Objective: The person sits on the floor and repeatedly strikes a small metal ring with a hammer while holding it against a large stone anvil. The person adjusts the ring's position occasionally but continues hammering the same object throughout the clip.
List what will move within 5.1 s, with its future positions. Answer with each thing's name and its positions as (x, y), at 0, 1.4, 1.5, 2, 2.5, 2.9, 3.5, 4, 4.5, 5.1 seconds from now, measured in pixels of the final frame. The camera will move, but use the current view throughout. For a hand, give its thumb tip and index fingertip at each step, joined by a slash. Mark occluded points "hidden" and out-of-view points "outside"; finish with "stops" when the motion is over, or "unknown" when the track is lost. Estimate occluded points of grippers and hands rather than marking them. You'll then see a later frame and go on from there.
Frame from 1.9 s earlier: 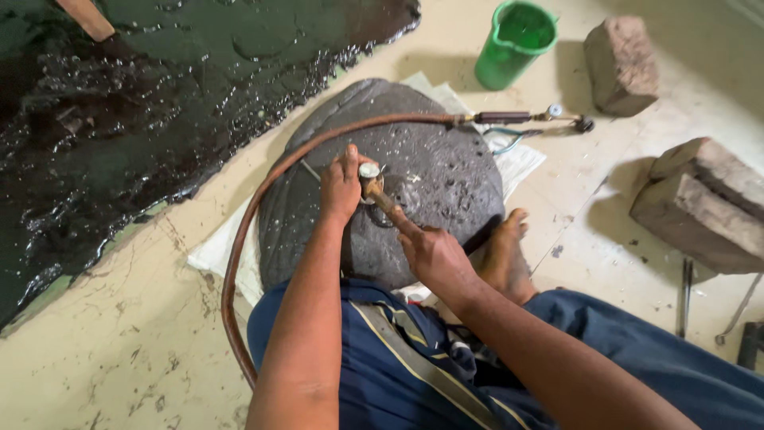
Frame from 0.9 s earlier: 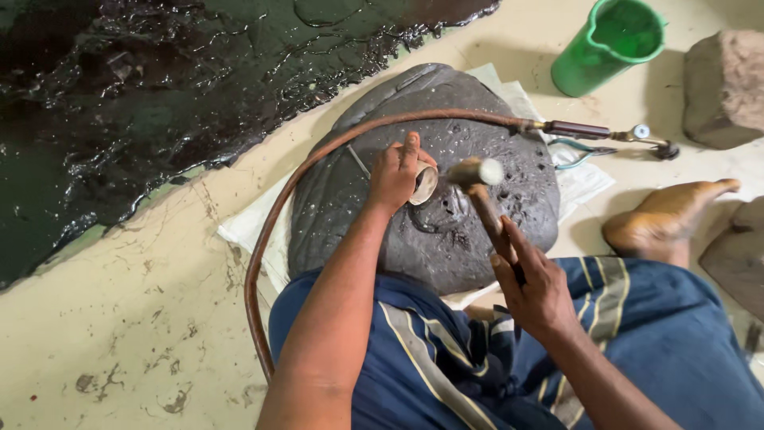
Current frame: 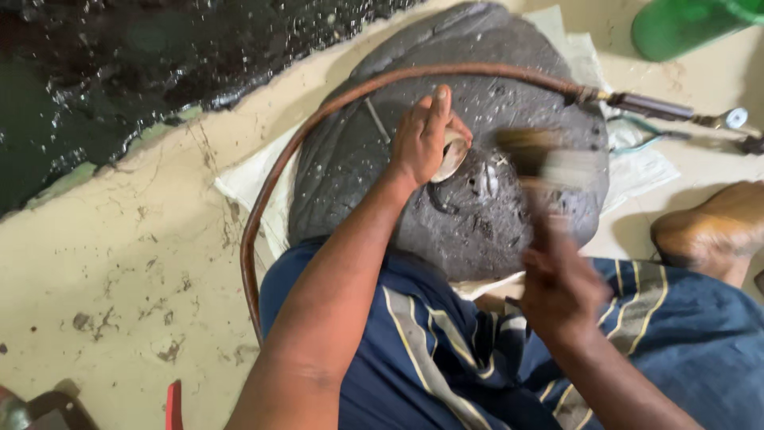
wooden-handled hammer: (543, 205) (471, 183) (474, 192) (480, 179) (476, 193) (463, 182) (483, 187) (579, 182) (510, 175) (469, 190)
small metal ring: (449, 156) (441, 158) (442, 158) (440, 159) (442, 162) (437, 160) (444, 164) (443, 161) (440, 162) (435, 163)
left hand: (443, 92)/(461, 135) (432, 99)/(457, 133) (442, 97)/(462, 138) (426, 102)/(444, 128) (438, 98)/(456, 139) (424, 102)/(443, 128) (442, 94)/(452, 130) (424, 110)/(443, 132) (435, 96)/(444, 140) (421, 113)/(437, 135)
right hand: (521, 240)/(526, 203) (502, 246)/(507, 202) (504, 249)/(506, 205) (512, 246)/(520, 208) (502, 253)/(509, 209) (494, 254)/(497, 219) (512, 248)/(520, 203) (536, 243)/(553, 211) (530, 243)/(547, 198) (497, 254)/(502, 206)

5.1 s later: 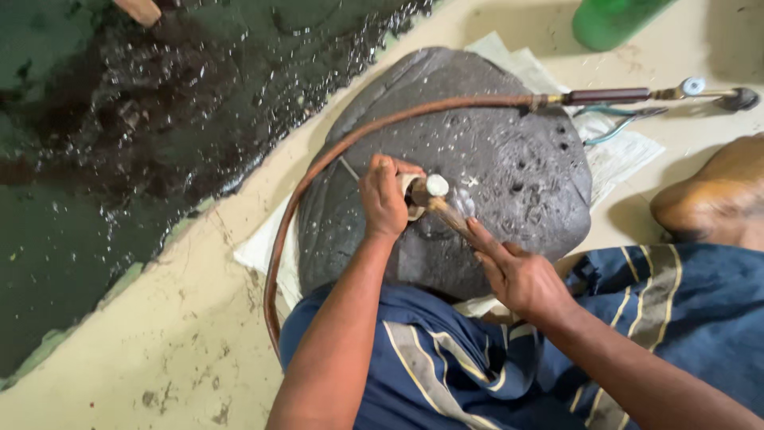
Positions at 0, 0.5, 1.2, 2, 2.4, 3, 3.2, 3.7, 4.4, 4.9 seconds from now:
wooden-handled hammer: (446, 214) (520, 215) (448, 212) (444, 215) (457, 221) (449, 214) (526, 210) (447, 222) (446, 211) (447, 212)
left hand: (386, 159)/(410, 171) (393, 156)/(416, 178) (397, 145)/(424, 178) (387, 148)/(422, 174) (384, 158)/(414, 175) (392, 146)/(421, 173) (397, 157)/(421, 176) (387, 161)/(413, 172) (381, 155)/(413, 170) (397, 145)/(419, 172)
right hand: (488, 267)/(480, 221) (507, 256)/(501, 221) (490, 267)/(485, 223) (487, 274)/(477, 228) (495, 261)/(495, 228) (488, 271)/(484, 226) (511, 260)/(519, 227) (492, 265)/(486, 225) (491, 270)/(487, 230) (487, 268)/(484, 227)

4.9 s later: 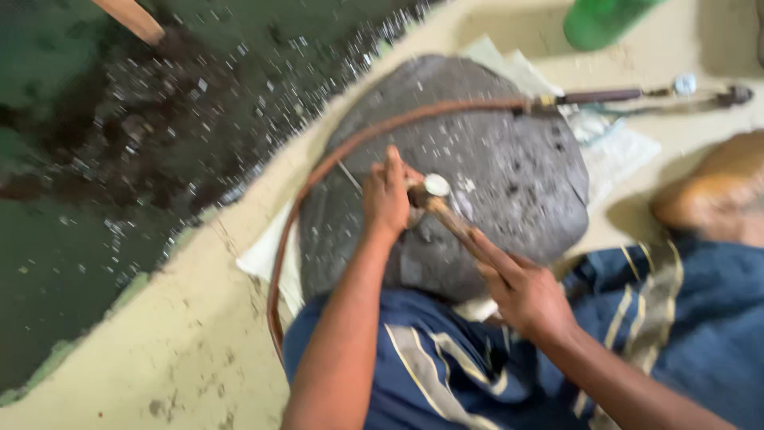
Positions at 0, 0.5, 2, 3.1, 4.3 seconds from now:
wooden-handled hammer: (445, 215) (466, 223) (443, 220) (441, 228) (448, 217)
left hand: (393, 151)/(417, 176) (392, 166)/(403, 169) (387, 147)/(416, 174) (395, 144)/(424, 180) (391, 152)/(417, 181)
right hand: (486, 270)/(482, 229) (492, 272)/(494, 233) (479, 277)/(473, 233) (479, 280)/(467, 236) (487, 273)/(486, 235)

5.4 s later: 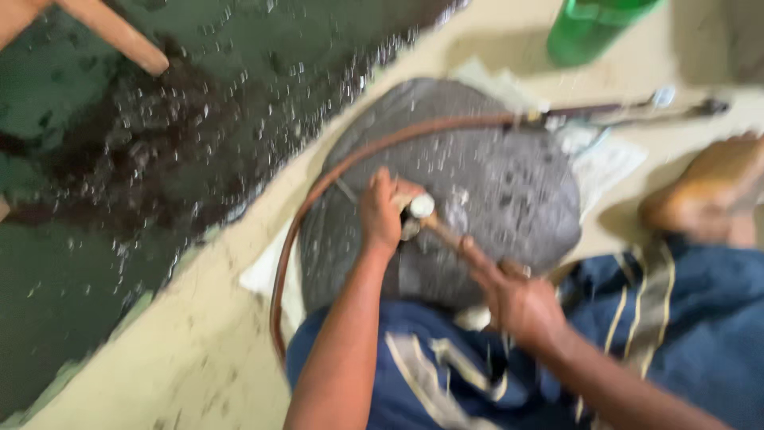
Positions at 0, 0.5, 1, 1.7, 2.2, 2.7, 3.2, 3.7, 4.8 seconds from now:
wooden-handled hammer: (439, 231) (511, 236) (469, 239) (442, 243) (439, 241) (439, 238) (471, 243) (437, 237) (440, 239)
left hand: (375, 168)/(418, 195) (376, 172)/(415, 197) (382, 176)/(401, 189) (385, 166)/(421, 198) (379, 180)/(411, 195) (381, 177)/(407, 186) (388, 181)/(400, 190) (377, 179)/(406, 188) (381, 171)/(411, 191)
right hand: (481, 293)/(473, 245) (496, 277)/(497, 241) (507, 291)/(504, 253) (473, 292)/(467, 243) (481, 296)/(472, 255) (475, 292)/(468, 248) (490, 284)/(488, 244) (474, 289)/(470, 245) (480, 296)/(473, 249)

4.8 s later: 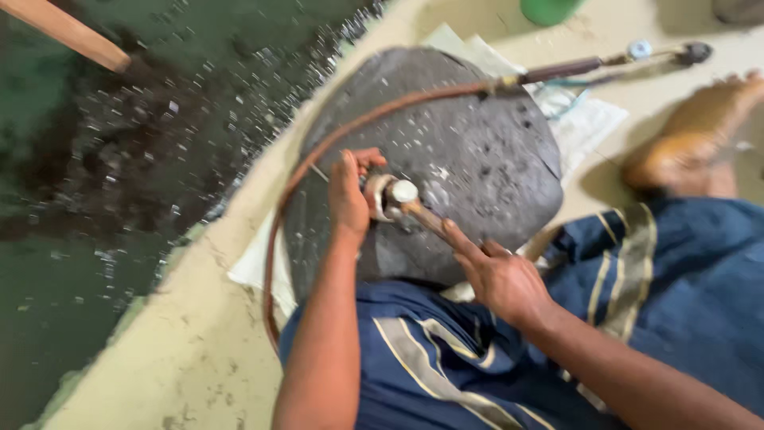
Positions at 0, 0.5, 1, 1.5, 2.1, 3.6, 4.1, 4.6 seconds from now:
wooden-handled hammer: (421, 216) (419, 210) (422, 220) (422, 206) (427, 211) (445, 199) (424, 216) (462, 205)
small metal ring: (381, 197) (389, 198) (388, 197) (392, 198) (395, 203) (390, 199) (396, 196) (391, 201)
left hand: (355, 153)/(389, 171) (355, 164)/(375, 170) (360, 152)/(392, 175) (360, 171)/(385, 171) (371, 153)/(397, 176) (363, 172)/(387, 176) (376, 152)/(396, 175) (364, 163)/(389, 178)
right hand: (465, 269)/(454, 224) (464, 257)/(458, 214) (460, 268)/(451, 223) (464, 259)/(459, 217) (470, 264)/(465, 219) (481, 256)/(479, 214) (468, 272)/(463, 227) (491, 268)/(495, 232)

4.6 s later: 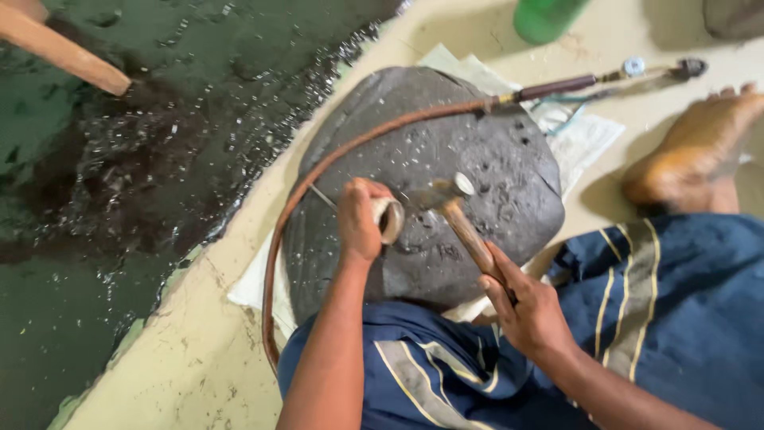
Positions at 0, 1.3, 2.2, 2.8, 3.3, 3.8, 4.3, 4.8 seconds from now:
wooden-handled hammer: (460, 222) (430, 230) (429, 234) (460, 220) (429, 233) (449, 215) (428, 225) (467, 217)
left hand: (360, 183)/(385, 196) (369, 172)/(404, 194) (366, 173)/(392, 184) (363, 187)/(389, 191) (370, 170)/(398, 192) (365, 191)/(389, 192) (363, 171)/(397, 195) (365, 191)/(386, 192)
right hand: (491, 286)/(494, 249) (470, 280)/(465, 234) (469, 281)/(459, 239) (486, 270)/(489, 234) (468, 280)/(462, 237) (482, 269)/(481, 228) (475, 278)/(468, 236) (481, 270)/(485, 231)

